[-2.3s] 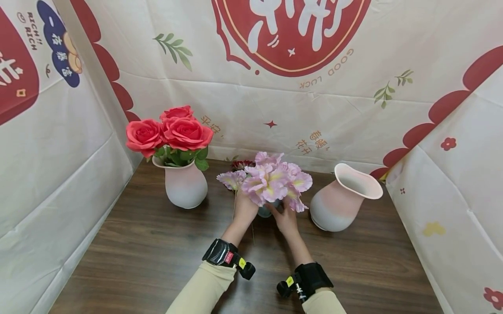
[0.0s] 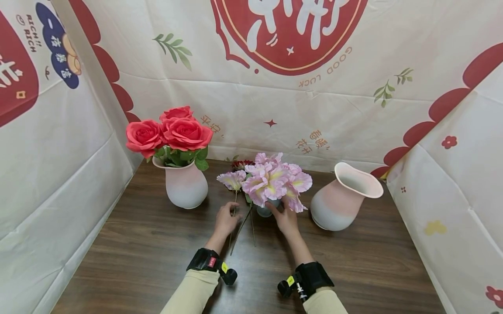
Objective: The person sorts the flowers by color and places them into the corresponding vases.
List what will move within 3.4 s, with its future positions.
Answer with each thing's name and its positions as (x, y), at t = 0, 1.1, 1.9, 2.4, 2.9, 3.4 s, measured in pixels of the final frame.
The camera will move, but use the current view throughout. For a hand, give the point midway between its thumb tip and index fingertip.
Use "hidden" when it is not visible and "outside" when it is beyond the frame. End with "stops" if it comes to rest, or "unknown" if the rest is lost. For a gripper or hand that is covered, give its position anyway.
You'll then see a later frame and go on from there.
pink iris flower: (232, 181) (225, 175) (227, 161) (225, 154) (222, 151) (227, 155)
left hand: (248, 210) (241, 203) (245, 194) (249, 187) (254, 180) (262, 181)

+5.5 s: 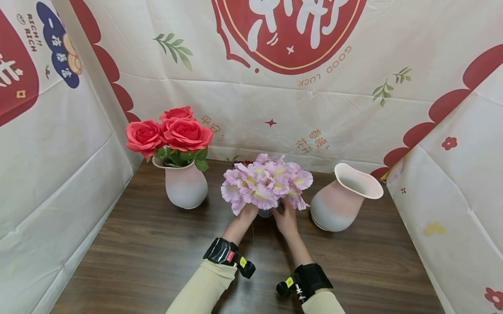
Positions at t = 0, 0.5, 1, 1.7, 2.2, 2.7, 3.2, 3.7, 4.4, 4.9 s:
right hand: (281, 199) (280, 198) (280, 197) (280, 197) (285, 196) (296, 201) (316, 216) (369, 213) (364, 201) (364, 201)

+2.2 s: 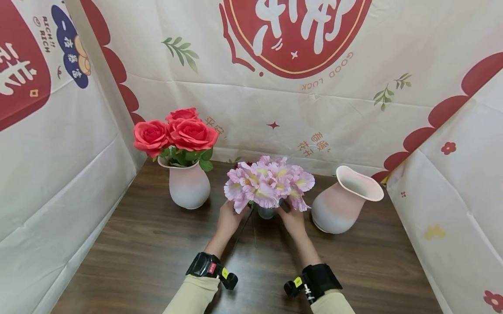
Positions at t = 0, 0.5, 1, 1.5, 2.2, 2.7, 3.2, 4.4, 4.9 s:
dark red gerbera flower: (251, 209) (251, 209) (251, 209) (251, 209) (251, 209) (251, 210) (252, 210) (252, 161) (238, 149)
left hand: (254, 202) (254, 202) (253, 202) (252, 203) (252, 206) (254, 215) (254, 223) (247, 214) (240, 200)
right hand: (287, 197) (298, 202) (318, 217) (370, 215) (365, 203) stops

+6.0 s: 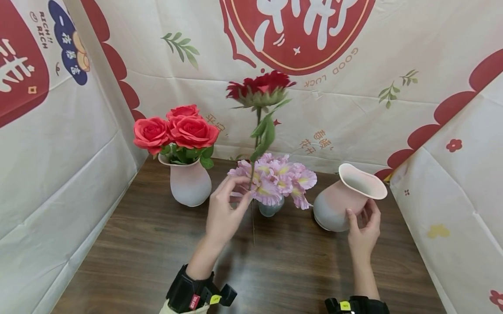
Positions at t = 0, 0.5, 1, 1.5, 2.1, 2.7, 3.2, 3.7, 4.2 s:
dark red gerbera flower: (261, 113) (324, 97) (398, 71) (393, 65) (365, 133) (358, 164) stops
left hand: (259, 187) (300, 176) (348, 159) (368, 151) (360, 165) (347, 190) (338, 213) (317, 236) (285, 233)

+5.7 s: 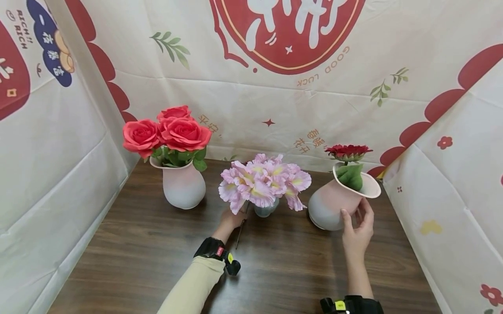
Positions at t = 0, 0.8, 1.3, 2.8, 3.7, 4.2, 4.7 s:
dark red gerbera flower: hidden (227, 155) (222, 150) (272, 197) (442, 106) (462, 78) (371, 179)

